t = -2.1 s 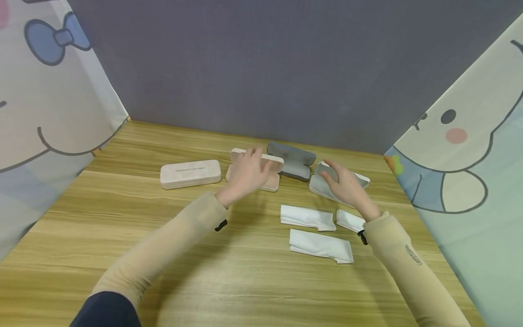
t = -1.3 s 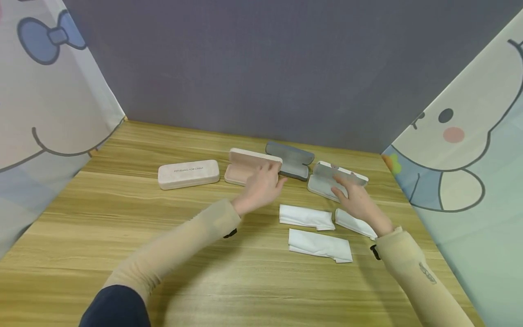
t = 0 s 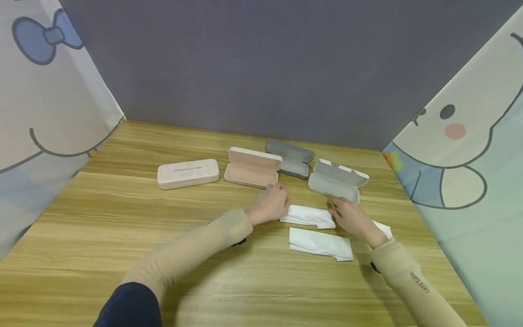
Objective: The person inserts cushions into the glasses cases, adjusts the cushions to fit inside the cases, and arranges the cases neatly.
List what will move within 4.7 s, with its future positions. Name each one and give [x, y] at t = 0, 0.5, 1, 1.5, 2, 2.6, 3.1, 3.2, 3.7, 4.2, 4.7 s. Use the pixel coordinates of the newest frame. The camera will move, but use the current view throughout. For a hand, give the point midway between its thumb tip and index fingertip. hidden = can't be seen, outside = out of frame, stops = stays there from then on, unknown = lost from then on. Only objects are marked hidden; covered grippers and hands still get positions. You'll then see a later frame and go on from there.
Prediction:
folded white cloth cushion: [308, 216] [309, 216] [309, 216] [310, 216] [309, 217] [305, 214] [296, 200] [294, 198] [280, 187] [269, 180] [257, 174]
left hand: [288, 203] [284, 209] [285, 210] [286, 210] [284, 209] [279, 209] [270, 195] [268, 194] [254, 182] [242, 173] [232, 167]
right hand: [331, 207] [330, 212] [330, 216] [333, 217] [334, 218] [332, 213] [327, 203] [325, 200] [311, 188] [298, 182] [287, 174]

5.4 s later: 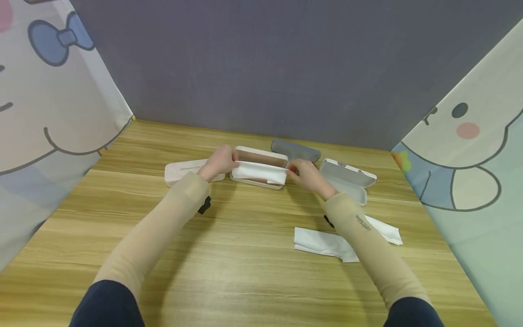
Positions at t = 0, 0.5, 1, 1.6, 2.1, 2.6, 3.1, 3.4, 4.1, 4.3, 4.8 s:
left hand: [233, 167] [233, 168] [231, 165] [232, 163] [231, 164] [229, 162] [236, 158] [238, 155] [239, 149] stops
right hand: [286, 173] [285, 175] [283, 175] [283, 175] [283, 175] [284, 175] [285, 173] [285, 169] [285, 160] stops

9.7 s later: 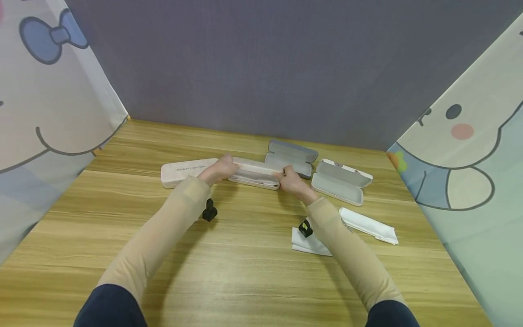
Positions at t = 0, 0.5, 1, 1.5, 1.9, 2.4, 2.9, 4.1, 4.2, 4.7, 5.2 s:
pale pink glasses case: [255, 173] [257, 174] [257, 175] [257, 179] [256, 184] [245, 188] [233, 193] [205, 200] stops
left hand: [230, 160] [229, 167] [229, 170] [228, 178] [227, 183] [216, 189] [204, 200] [170, 210] [167, 206] [187, 174] [228, 150]
right hand: [277, 175] [278, 176] [278, 178] [278, 181] [276, 185] [262, 190] [251, 193] [225, 199] [225, 198] [251, 174] [296, 147]

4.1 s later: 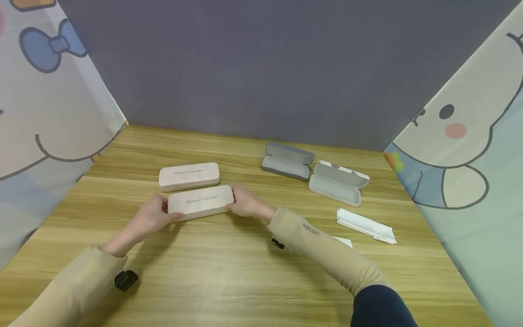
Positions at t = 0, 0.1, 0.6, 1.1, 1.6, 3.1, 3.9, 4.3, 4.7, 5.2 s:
dark grey glasses case: [288, 162] [288, 162] [288, 162] [288, 162] [288, 162] [288, 162] [288, 161] [286, 162] [281, 165] [276, 169]
left hand: [169, 213] [166, 210] [184, 178] [225, 153] [244, 148] [259, 147] [266, 146] [264, 145] [261, 147] [254, 150]
right hand: [223, 201] [223, 201] [248, 177] [292, 149] [313, 148] [310, 153] [314, 155] [314, 155] [306, 158] [300, 163]

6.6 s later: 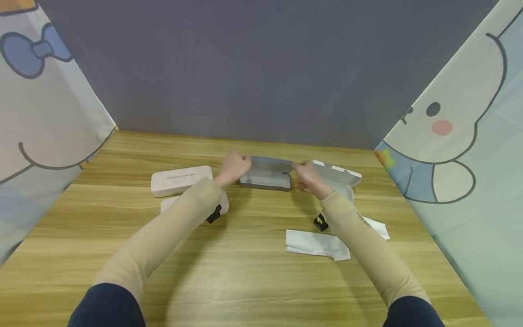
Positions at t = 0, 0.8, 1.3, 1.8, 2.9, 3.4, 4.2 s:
left hand: [240, 150] [278, 163] [293, 190] [293, 223] [293, 239] [291, 238] [286, 235]
right hand: [298, 163] [325, 178] [334, 201] [335, 228] [340, 248] [341, 250] [340, 244]

